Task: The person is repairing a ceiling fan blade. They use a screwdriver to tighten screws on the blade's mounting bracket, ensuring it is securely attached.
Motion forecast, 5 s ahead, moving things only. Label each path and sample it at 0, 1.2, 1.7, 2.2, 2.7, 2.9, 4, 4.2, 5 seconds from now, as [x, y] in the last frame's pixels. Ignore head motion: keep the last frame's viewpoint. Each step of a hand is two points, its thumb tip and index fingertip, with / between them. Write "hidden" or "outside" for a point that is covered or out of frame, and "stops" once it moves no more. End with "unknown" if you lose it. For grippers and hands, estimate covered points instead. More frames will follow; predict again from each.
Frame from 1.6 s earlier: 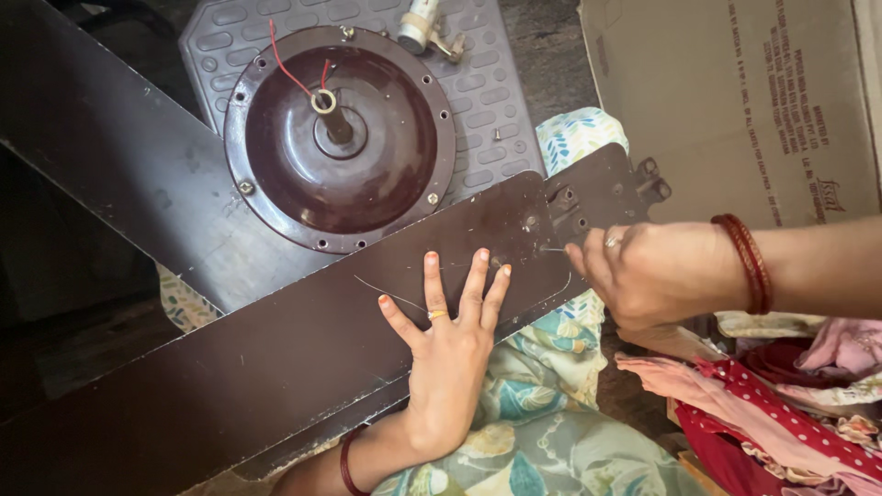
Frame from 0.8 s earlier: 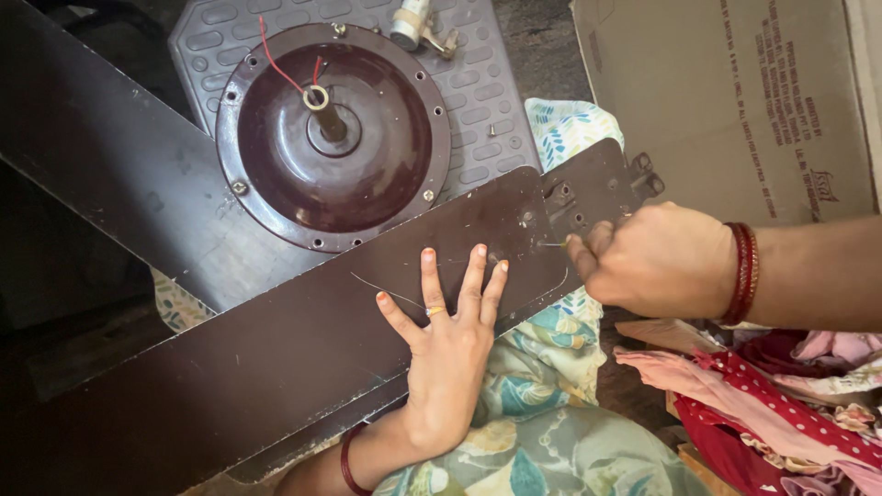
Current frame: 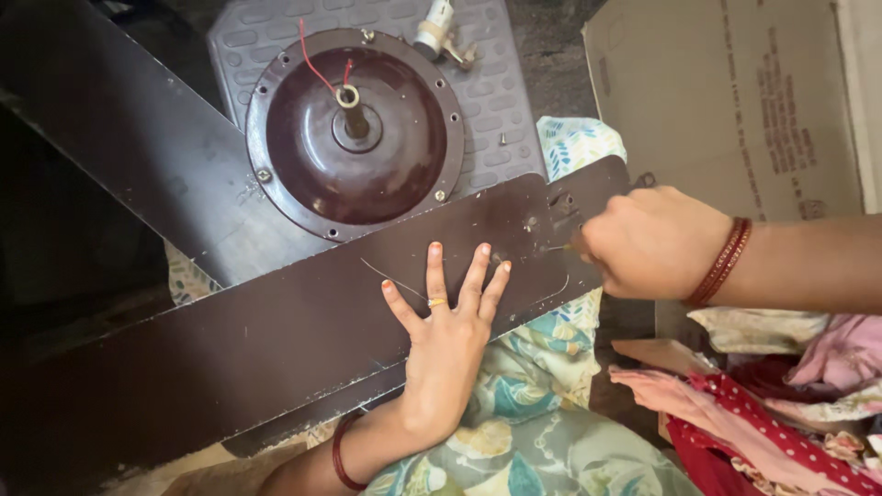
brown fan blade with a long white scratch: [276, 347] [267, 176] [551, 63] outside outside outside outside outside outside
yellow-handled screwdriver: [576, 247] [643, 195] [774, 132] [859, 119] [776, 110] [730, 67] outside outside outside
round maroon fan motor with red wires: [356, 134] [356, 134] [356, 134] [356, 134] [371, 147] [370, 153] [392, 161] [382, 163] [382, 163]
left hand: [461, 316]/[503, 259] [517, 374]/[566, 339] [521, 140]/[594, 105] [385, 86]/[339, 17] [362, 106]/[332, 58] [357, 122]/[324, 71] [367, 206]/[290, 108] [332, 110]/[287, 61] outside
right hand: [613, 267]/[595, 260] [629, 232]/[642, 225] [658, 168]/[719, 181] [754, 102]/[792, 132] [686, 99]/[730, 115] [645, 63]/[686, 74] outside outside outside

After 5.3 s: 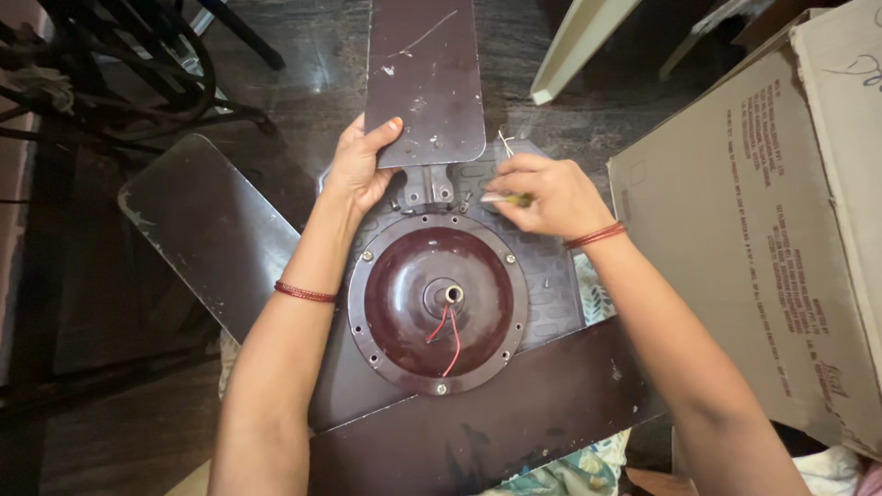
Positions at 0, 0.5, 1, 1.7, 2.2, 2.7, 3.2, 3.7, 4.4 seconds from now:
brown fan blade with a long white scratch: [422, 55] [389, 52] [388, 59] [426, 61] [455, 69] [456, 74] stops
yellow-handled screwdriver: [513, 198] [456, 194] [440, 203] [540, 171] [518, 183] [486, 187] [480, 203] [475, 209] [483, 224]
small metal screw: hidden hidden hidden [497, 184] [474, 204] [457, 212] stops
left hand: [398, 122]/[400, 106] [371, 107]/[372, 94] [367, 110]/[368, 96] [399, 128]/[401, 110] [424, 137]/[426, 119] [428, 141]/[429, 120] stops
right hand: [492, 200]/[499, 189] [468, 200]/[449, 190] [448, 205]/[449, 200] [512, 192]/[501, 177] [486, 206]/[482, 202] [467, 210]/[465, 208] [462, 215]/[461, 208] [456, 216]/[469, 212] [472, 231]/[455, 212]

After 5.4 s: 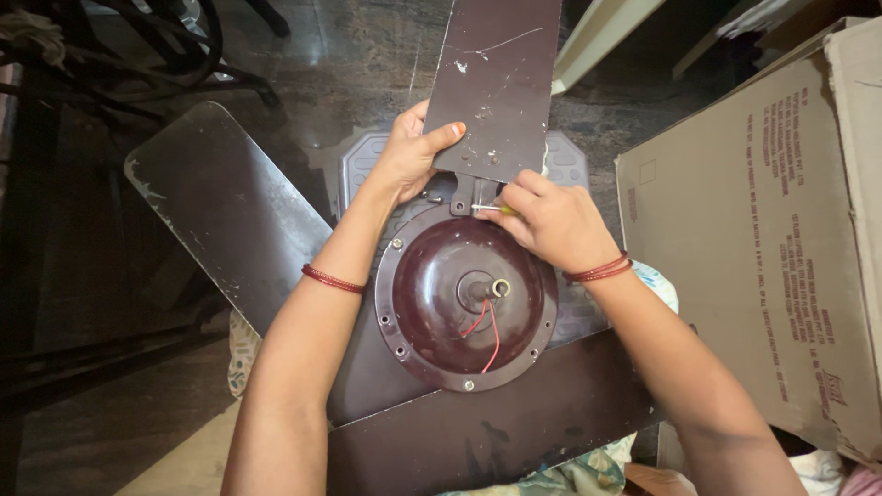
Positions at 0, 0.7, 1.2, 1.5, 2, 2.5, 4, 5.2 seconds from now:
brown fan blade with a long white scratch: [500, 61] [500, 62] [499, 63] [497, 61] [497, 61] [495, 61] [510, 38] [512, 42]
yellow-handled screwdriver: [503, 209] [511, 217] [523, 216] [511, 203] [523, 209] [522, 198] [509, 199] [517, 205]
right hand: [487, 220]/[507, 208] [512, 221]/[496, 204] [508, 223]/[492, 203] [492, 219]/[509, 204] [507, 220]/[496, 201] [497, 213]/[511, 196] [491, 215]/[514, 209] [508, 216]/[509, 207]

